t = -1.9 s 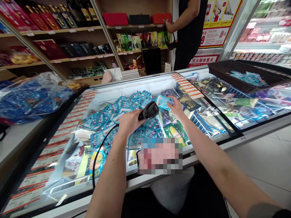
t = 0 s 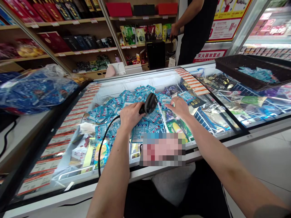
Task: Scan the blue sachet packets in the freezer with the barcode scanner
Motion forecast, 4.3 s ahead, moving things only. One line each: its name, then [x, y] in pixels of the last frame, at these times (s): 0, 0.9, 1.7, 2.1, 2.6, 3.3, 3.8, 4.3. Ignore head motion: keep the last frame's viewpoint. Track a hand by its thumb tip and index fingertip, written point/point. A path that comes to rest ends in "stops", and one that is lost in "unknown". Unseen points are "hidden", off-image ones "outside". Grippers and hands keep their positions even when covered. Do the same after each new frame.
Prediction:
blue sachet packet: [165, 101] [169, 97] [169, 96] [168, 97] [168, 96] [182, 94] stops
right hand: [165, 105]/[171, 105] [173, 100]/[174, 95] [174, 98]/[175, 94] [174, 99]/[174, 94] [174, 99]/[174, 94] [186, 95]/[188, 90] [180, 98]/[180, 98] [167, 106]/[166, 103]

